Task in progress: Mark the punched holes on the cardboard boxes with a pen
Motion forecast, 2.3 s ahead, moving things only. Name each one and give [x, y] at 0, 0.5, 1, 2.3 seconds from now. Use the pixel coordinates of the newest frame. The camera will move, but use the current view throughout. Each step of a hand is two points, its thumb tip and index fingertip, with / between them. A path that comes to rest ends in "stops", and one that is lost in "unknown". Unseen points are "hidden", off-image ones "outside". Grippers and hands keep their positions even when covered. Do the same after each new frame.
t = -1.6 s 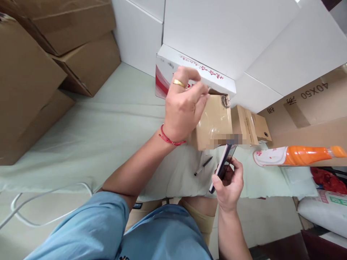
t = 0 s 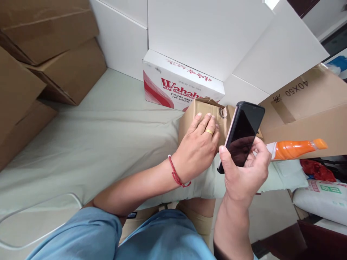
black smartphone: [242, 136] [241, 137] [245, 145] [234, 165]
small cardboard box with torn corner hole: [203, 123] [203, 122] [203, 124] [212, 127]
left hand: [216, 141]/[217, 127] [215, 141]/[218, 127] [217, 141]/[217, 129] [220, 144]/[215, 139]
right hand: [220, 144]/[248, 138] [219, 146]/[249, 138] [226, 150]/[253, 144] [226, 168]/[241, 164]

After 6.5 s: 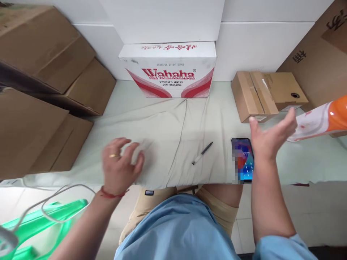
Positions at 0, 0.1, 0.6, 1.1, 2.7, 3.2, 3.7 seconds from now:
long taped cardboard box: [253, 96] [253, 96] [248, 95] [164, 154] [181, 160] [161, 172] [181, 164]
left hand: [139, 148]/[136, 143] [158, 153]/[155, 146] [161, 154]/[161, 148] [99, 143]/[134, 141] unknown

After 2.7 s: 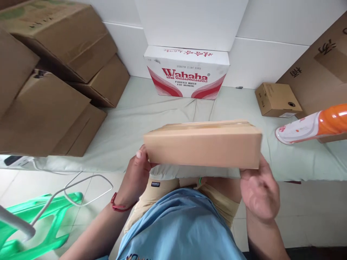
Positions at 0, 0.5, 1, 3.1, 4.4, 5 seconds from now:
black and white pen: hidden hidden hidden [211, 144] [216, 124] [213, 124]
long taped cardboard box: [203, 145] [181, 157] [198, 151] hidden [205, 166] [204, 164]
right hand: [251, 174]/[252, 147] [219, 192]/[217, 174] [248, 160]/[236, 155] [223, 147]/[221, 146] [199, 125]/[199, 129] [198, 126]/[198, 132]

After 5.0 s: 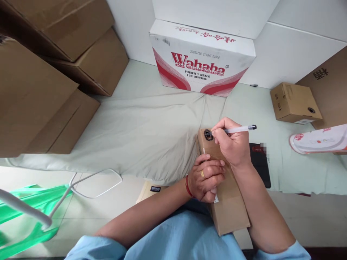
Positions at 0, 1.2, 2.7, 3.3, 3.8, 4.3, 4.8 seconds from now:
black and white pen: [234, 130] [237, 131] [235, 130] [239, 133] [237, 136] [243, 196] [259, 182]
long taped cardboard box: [224, 182] [225, 182] [224, 183] [224, 182] [224, 182] [216, 172] [224, 151]
left hand: [217, 189]/[225, 182] [216, 189]/[225, 182] [216, 190]/[225, 181] [216, 189]/[227, 183] [217, 189]/[228, 182] [200, 180]/[202, 167] [191, 192]/[189, 165]
right hand: [214, 131]/[214, 138] [218, 128]/[216, 136] [220, 129]/[220, 135] [222, 131]/[222, 140] [219, 130]/[216, 136] [211, 196]/[233, 182] [234, 169]/[246, 173]

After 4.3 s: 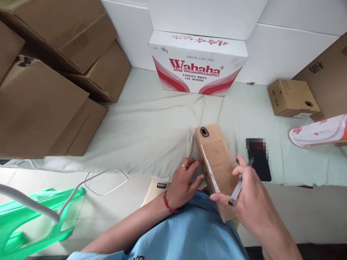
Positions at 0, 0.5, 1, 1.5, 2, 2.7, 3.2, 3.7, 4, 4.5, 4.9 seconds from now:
black and white pen: [240, 185] [254, 172] [247, 173] [258, 182] [222, 158] [215, 147] [215, 147] [215, 147] [214, 147] [213, 148] [228, 133]
long taped cardboard box: [217, 168] [223, 147] [141, 107] [136, 92] [131, 80] stops
flat printed cardboard box with round hole: [293, 98] [293, 98] [293, 98] [293, 98] [293, 98] [291, 98] [290, 98] [267, 110] [193, 148] [173, 156] [178, 152]
left hand: [202, 175]/[203, 163] [193, 185]/[191, 162] [122, 134]/[126, 135] unknown
right hand: [212, 188]/[233, 175] [231, 163]/[244, 166] [230, 164]/[233, 165] [241, 171]/[242, 174] [223, 161]/[219, 157] unknown

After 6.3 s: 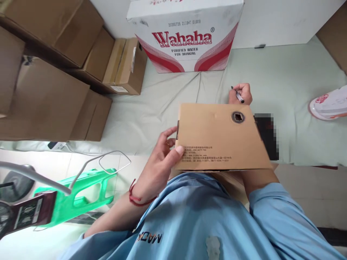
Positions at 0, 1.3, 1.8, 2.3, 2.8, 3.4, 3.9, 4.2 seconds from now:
black and white pen: [238, 95] hidden [240, 96] [240, 96] [239, 96] [234, 98] [219, 107] [221, 108]
flat printed cardboard box with round hole: [221, 138] [213, 121] [182, 140] [191, 162] [170, 153] [188, 127] stops
left hand: [183, 145]/[178, 130] [198, 148]/[186, 119] [160, 161]/[153, 147] [162, 150]/[158, 140] [166, 152]/[166, 146] [173, 148]/[160, 135] [207, 143]/[213, 126] [205, 141]/[211, 127]
right hand: [234, 90]/[232, 89] [234, 94]/[235, 90] [234, 88]/[235, 90] [233, 88]/[234, 91] [232, 88]/[233, 91] [221, 88]/[220, 95] [203, 107]/[204, 107] [204, 107]/[205, 108]

